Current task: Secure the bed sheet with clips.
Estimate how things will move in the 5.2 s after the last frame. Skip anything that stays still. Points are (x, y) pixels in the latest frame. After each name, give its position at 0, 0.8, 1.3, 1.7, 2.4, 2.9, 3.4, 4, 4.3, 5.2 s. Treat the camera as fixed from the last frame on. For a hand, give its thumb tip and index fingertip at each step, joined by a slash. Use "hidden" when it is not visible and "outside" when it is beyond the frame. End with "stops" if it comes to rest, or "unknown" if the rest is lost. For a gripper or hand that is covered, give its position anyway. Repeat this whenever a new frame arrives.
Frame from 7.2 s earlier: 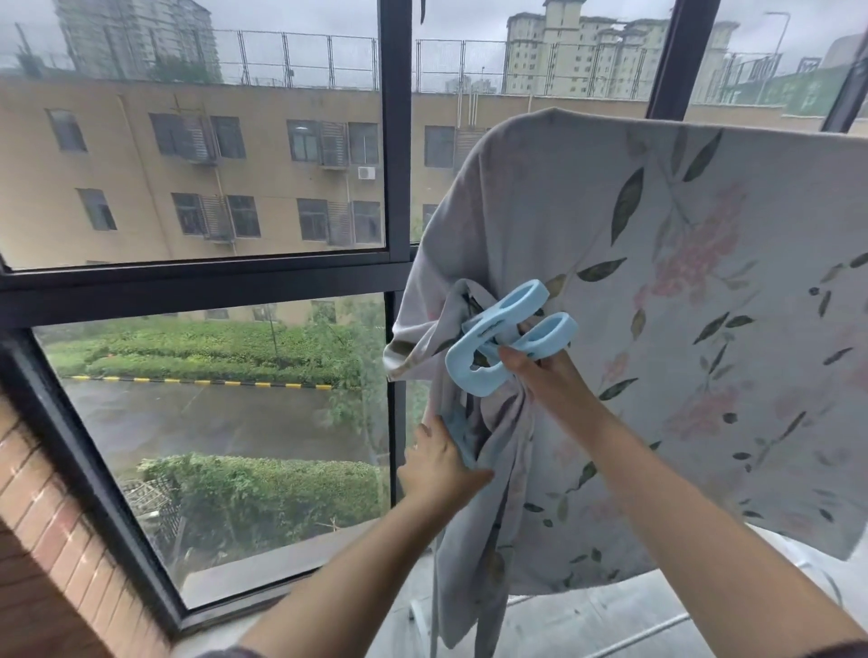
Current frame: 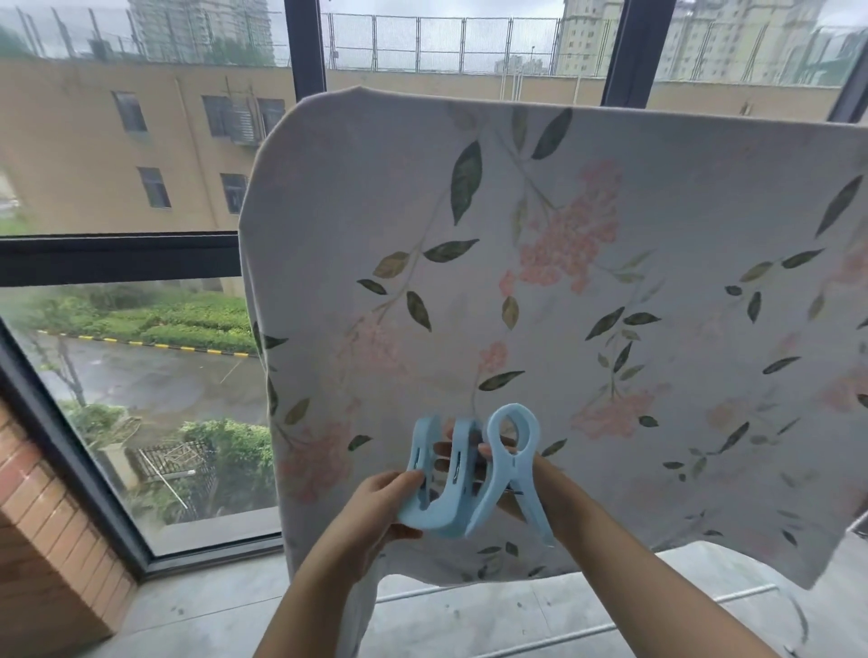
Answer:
light blue plastic clip: (513, 468) (461, 492) (418, 435) (451, 313) (422, 4) (414, 40) (408, 57) (391, 49) (388, 52) (400, 70)
light blue plastic clip: (439, 480) (373, 462) (333, 440) (309, 346) (321, 164) (324, 173) (323, 171) (312, 243) (313, 244) (389, 369)
floral bed sheet: (556, 332) (556, 332) (556, 332) (556, 332) (556, 332) (556, 332) (556, 332) (556, 332) (556, 332) (502, 334)
left hand: (424, 475)/(436, 488) (397, 470)/(411, 460) (363, 439)/(366, 424) (323, 343)/(323, 341) (311, 154)/(326, 144) (313, 160)/(317, 153) (316, 153)/(319, 134) (302, 223)/(308, 198) (301, 221)/(306, 189) (339, 374)/(336, 358)
right hand: (457, 450)/(447, 458) (426, 461)/(434, 471) (436, 433)/(413, 437) (472, 308)/(470, 307) outside outside (415, 18)/(385, 3) (414, 80)/outside (375, 13)/(368, 3) (398, 370)/(404, 361)

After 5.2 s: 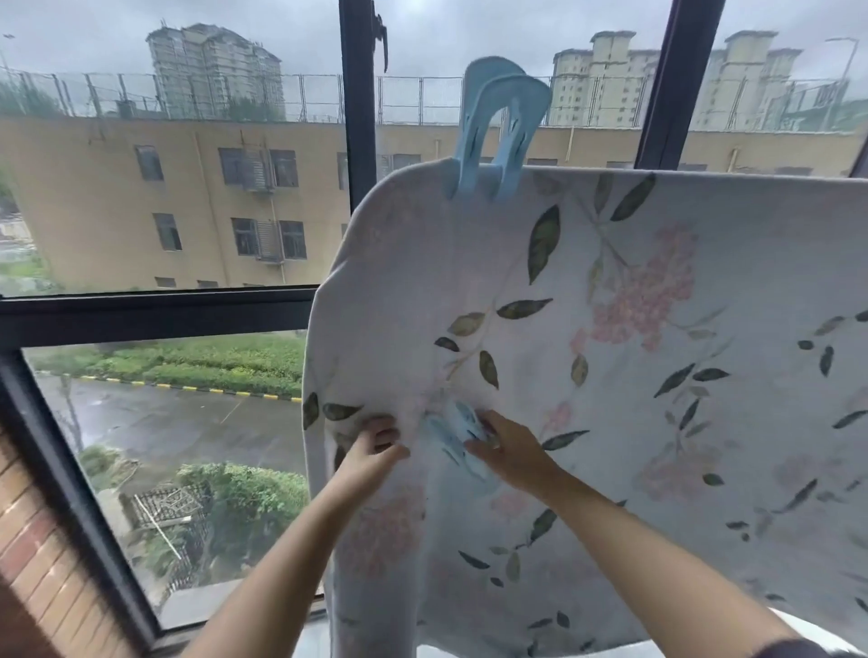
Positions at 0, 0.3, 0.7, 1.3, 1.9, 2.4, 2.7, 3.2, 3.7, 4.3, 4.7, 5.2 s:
light blue plastic clip: (458, 438) (507, 475) (588, 432) (737, 430) (753, 428) (839, 415) outside outside outside outside outside outside
floral bed sheet: (583, 400) (584, 384) (589, 357) (661, 347) (567, 367) (567, 367) (567, 367) (567, 367) (567, 367) (800, 361) (788, 369) (776, 361)
left hand: (412, 447)/(402, 427) (437, 482)/(431, 458) (537, 420)/(543, 403) (582, 438)/(544, 428) (672, 401)/(679, 397) (769, 400)/(769, 387) (851, 389)/(854, 369) (864, 365)/(865, 359) outside outside outside outside
right hand: (470, 440)/(473, 428) (522, 477)/(528, 472) (605, 436)/(602, 421) (745, 427)/(752, 425) (764, 429)/(772, 425) (851, 416)/(850, 410) outside outside outside outside outside outside

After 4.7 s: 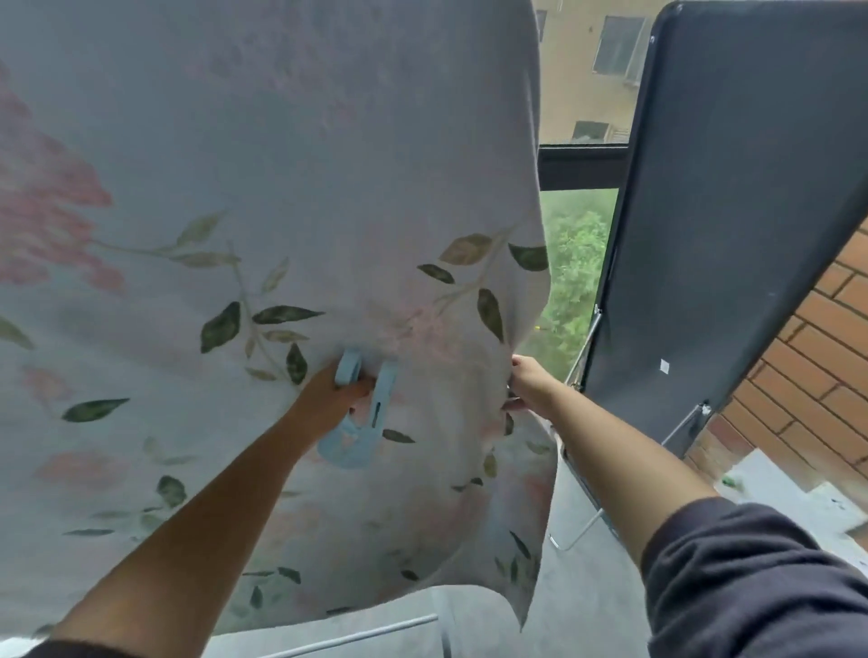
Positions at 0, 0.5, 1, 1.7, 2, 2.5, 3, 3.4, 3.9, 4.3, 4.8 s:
light blue plastic clip: (359, 411) (357, 437) (347, 403) (278, 195) outside outside outside outside outside outside outside
floral bed sheet: (278, 312) (238, 302) (202, 210) (202, 210) (202, 210) (202, 210) (202, 210) (202, 210) (202, 210) (202, 210) (195, 237)
left hand: (372, 382)/(373, 380) (371, 409)/(362, 412) (347, 364)/(359, 380) (76, 61)/(143, 91) outside outside outside outside outside outside (244, 35)/outside
right hand: (501, 368)/(489, 366) (485, 380)/(473, 385) (381, 438)/(404, 398) (317, 252)/(333, 211) outside unknown

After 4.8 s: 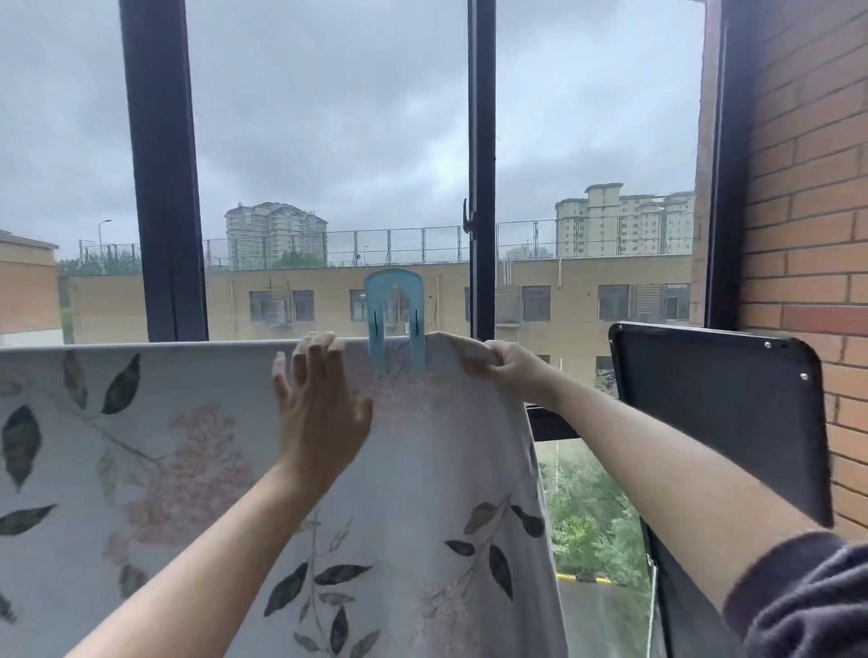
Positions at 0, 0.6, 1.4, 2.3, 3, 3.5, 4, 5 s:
floral bed sheet: (278, 499) (322, 539) (280, 547) (287, 536) (337, 543) (336, 552) (340, 552) (311, 577)
left hand: (355, 401)/(343, 348) (505, 388)/(500, 358) (502, 392)/(492, 362) (511, 624)/(527, 605) outside outside/(526, 641) outside outside
right hand: (462, 367)/(465, 369) (577, 511)/(580, 518) (524, 554)/(514, 541) outside outside outside outside outside

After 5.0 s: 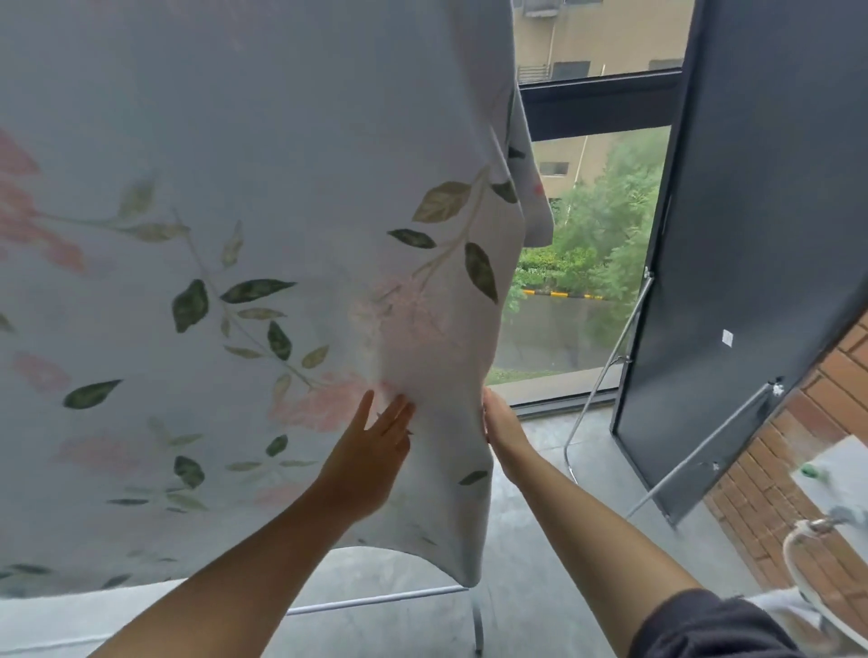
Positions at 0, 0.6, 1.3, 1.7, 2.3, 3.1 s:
floral bed sheet: (258, 292) (165, 322) (165, 322) (140, 320) outside outside
left hand: (369, 475)/(382, 451) (267, 484)/(275, 435) (214, 542)/(214, 501) (95, 500)/(107, 470) outside outside
right hand: (476, 382)/(455, 398) (381, 435)/(396, 379) (307, 504)/(313, 456) (226, 476)/(240, 440) (34, 504)/(55, 467) outside

